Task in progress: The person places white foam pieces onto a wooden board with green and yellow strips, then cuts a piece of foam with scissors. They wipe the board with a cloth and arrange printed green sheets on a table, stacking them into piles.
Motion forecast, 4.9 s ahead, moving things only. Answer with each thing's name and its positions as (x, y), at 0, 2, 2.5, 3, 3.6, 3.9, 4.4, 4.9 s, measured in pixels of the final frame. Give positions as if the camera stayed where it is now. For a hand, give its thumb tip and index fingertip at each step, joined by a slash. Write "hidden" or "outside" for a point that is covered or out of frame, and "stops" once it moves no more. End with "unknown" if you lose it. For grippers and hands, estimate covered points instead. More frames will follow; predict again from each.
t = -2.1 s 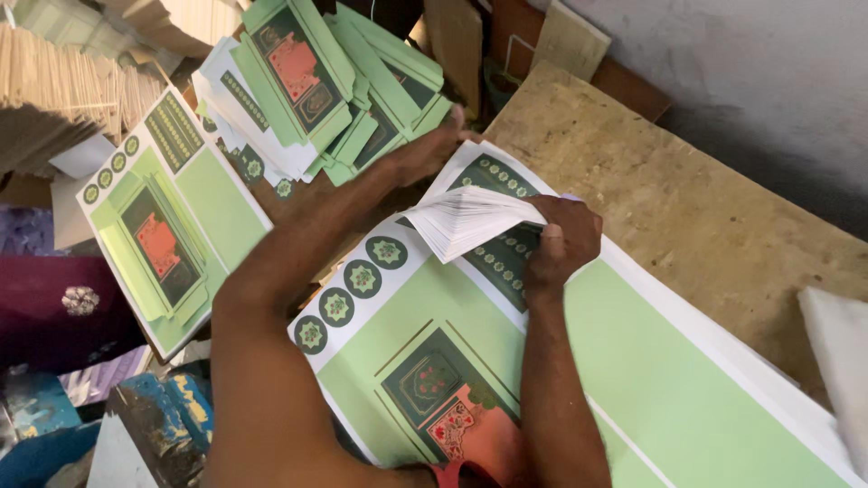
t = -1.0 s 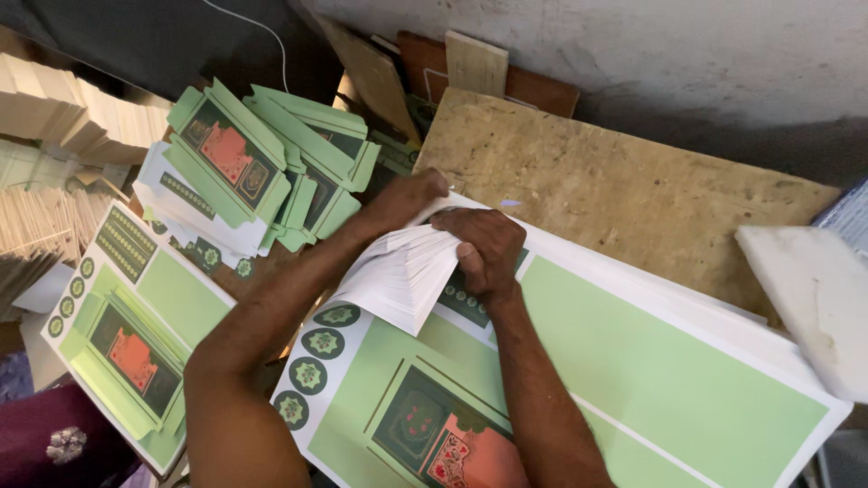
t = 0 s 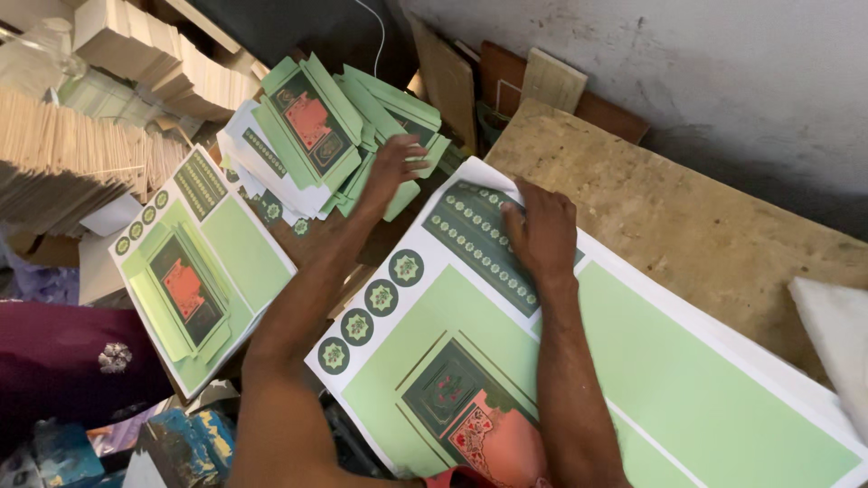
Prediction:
stack of green printed sheets: (583, 359) outside outside outside stops
green printed sheet: hidden (638, 395) (625, 475) (609, 470) outside outside outside (641, 459)
left hand: (409, 138)/(427, 140) outside outside outside outside outside outside outside
right hand: (509, 213)/(515, 193) (720, 354)/(739, 323) unknown

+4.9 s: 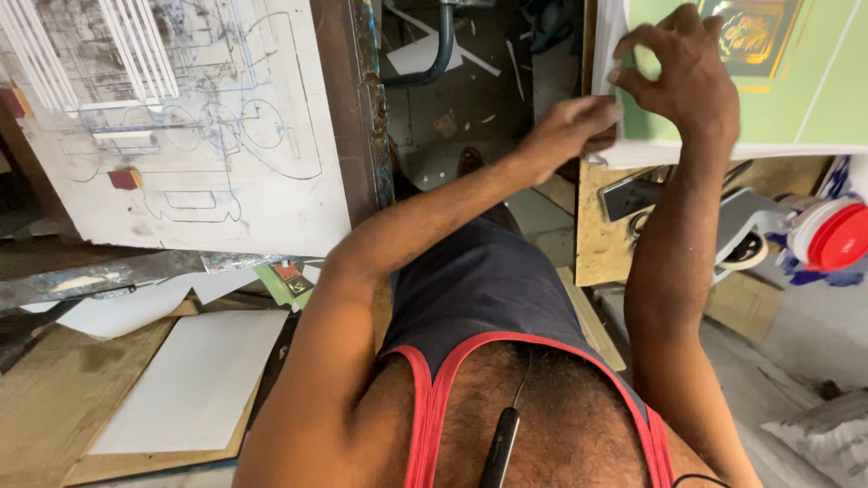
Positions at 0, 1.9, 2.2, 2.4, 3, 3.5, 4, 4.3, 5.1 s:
green printed sheet: (759, 68) hidden hidden (261, 35) (97, 71) stops
green printed sheet: hidden (661, 42) (661, 42) (661, 42) (661, 42) (661, 42) (712, 87) (721, 107) (717, 73)
right hand: (625, 78)/(634, 51) outside (407, 80)/(418, 62) (419, 46)/(440, 1) outside (618, 67)/(643, 39) (626, 82)/(632, 62) (621, 90)/(621, 72) (633, 74)/(645, 44)

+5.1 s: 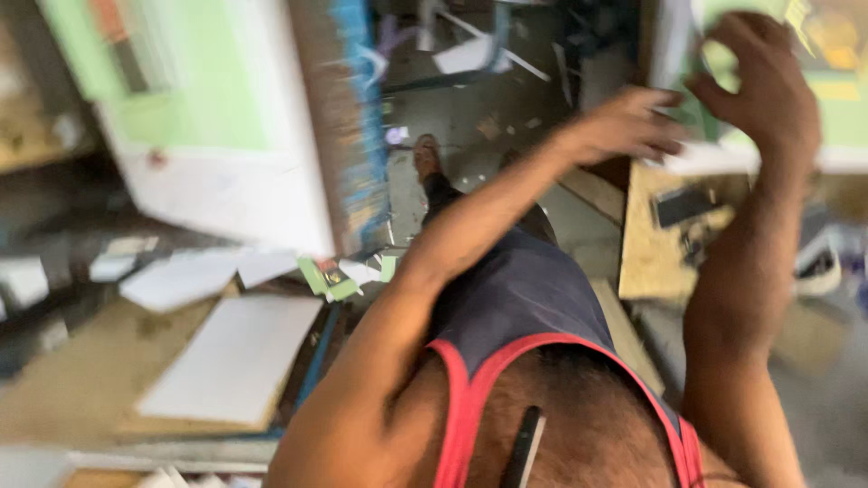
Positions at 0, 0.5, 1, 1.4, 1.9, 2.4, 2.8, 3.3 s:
green printed sheet: (807, 75) (711, 13) outside (206, 16) (76, 21) (111, 37) (111, 37) hidden
green printed sheet: hidden (754, 40) (754, 40) (754, 40) (754, 40) (754, 40) (754, 40) (790, 107)
left hand: (694, 127)/(697, 96) (545, 22)/outside (260, 128)/(240, 93) (140, 98)/(107, 94) (130, 131)/(92, 132) (276, 274)/(271, 274) (415, 221)/(412, 224) (411, 126)/(414, 127)
right hand: (705, 77)/(722, 46) (788, 157)/outside (620, 71)/(680, 6) outside outside outside (676, 78)/(729, 46) (687, 83)/(687, 69)

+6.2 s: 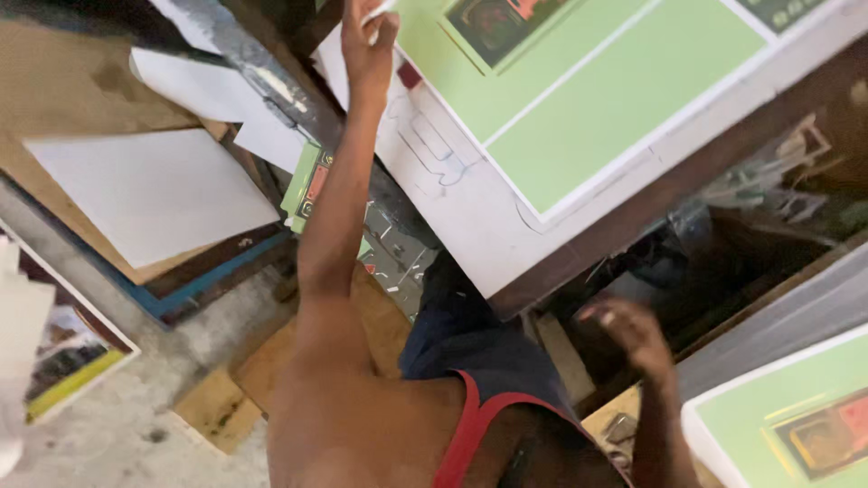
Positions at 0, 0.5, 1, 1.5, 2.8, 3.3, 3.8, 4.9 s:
green printed sheet: (590, 75) hidden hidden hidden (518, 71) (518, 71) hidden hidden
green printed sheet: (793, 420) (793, 420) (784, 479) (780, 477) (757, 287) (732, 204) (687, 132) (633, 63)
left hand: (407, 36)/outside (555, 375)/(574, 378) (554, 414)/(599, 401) (613, 349)/(626, 343) (613, 207)/(639, 183) (509, 179)/(526, 144) (467, 67)/(471, 36) (318, 107)/(305, 97)
right hand: (612, 324)/(592, 304) (710, 388)/(732, 398) (709, 396)/(728, 387) (701, 386)/(715, 386) (685, 424)/(740, 430) (698, 388)/(758, 393) (667, 295)/(695, 282) (670, 222)/(719, 197)

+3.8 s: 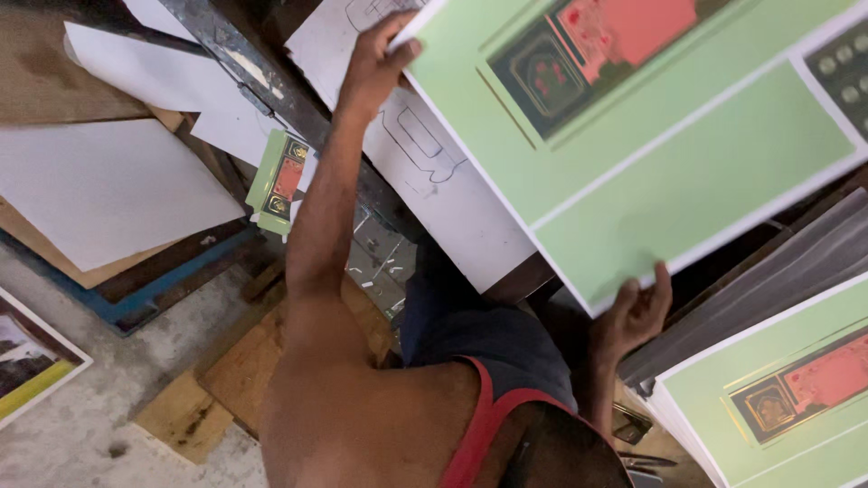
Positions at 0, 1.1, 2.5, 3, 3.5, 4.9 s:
green printed sheet: (644, 115) (589, 47) (589, 47) (589, 47) (589, 47) hidden
green printed sheet: (780, 393) (780, 393) (750, 431) (737, 369) (762, 381) (550, 76)
left hand: (421, 45)/(423, 12) (257, 89)/(241, 78) (542, 233)/(543, 233) (682, 350)/(682, 354) (703, 337)/(715, 334) outside
right hand: (629, 280)/(655, 266) (629, 208)/(674, 182) (677, 369)/(693, 366) (705, 367)/(721, 356) (751, 480)/outside (633, 153)/(646, 134)

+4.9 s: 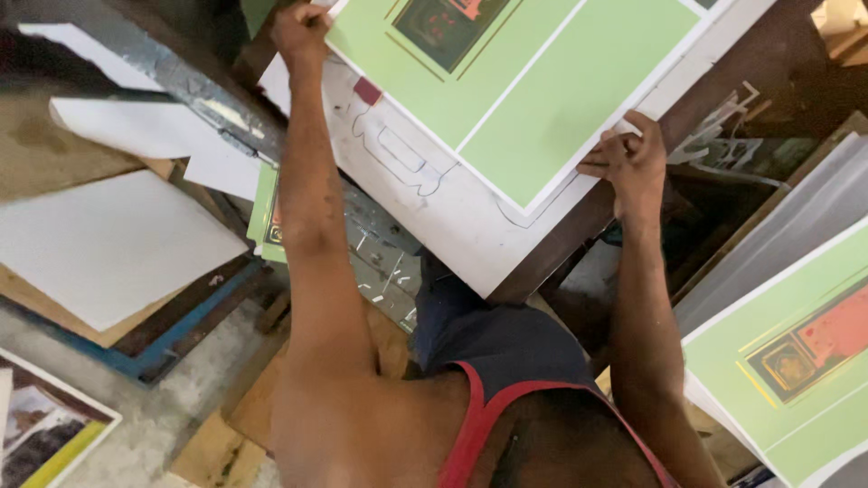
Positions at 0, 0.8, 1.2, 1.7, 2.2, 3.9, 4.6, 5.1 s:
green printed sheet: (522, 75) (561, 45) (514, 68) (514, 68) (514, 68) (514, 68) (514, 68) hidden
gray tape dispenser: (684, 482) (684, 482) (684, 482) (684, 482) (684, 482) (488, 243) (410, 120) (497, 82)
left hand: outside (326, 25)/outside (315, 120)/(290, 111) (416, 283)/(405, 282) (321, 334)/(318, 331) outside (380, 172)/(376, 122) (476, 149)/(488, 90)
right hand: (617, 136)/(628, 115) (623, 160)/(647, 148) (634, 195)/(636, 186) (518, 363)/(514, 362) (458, 402)/(452, 398) (493, 297)/(554, 266) (430, 237)/(428, 231) (413, 231)/(411, 243)

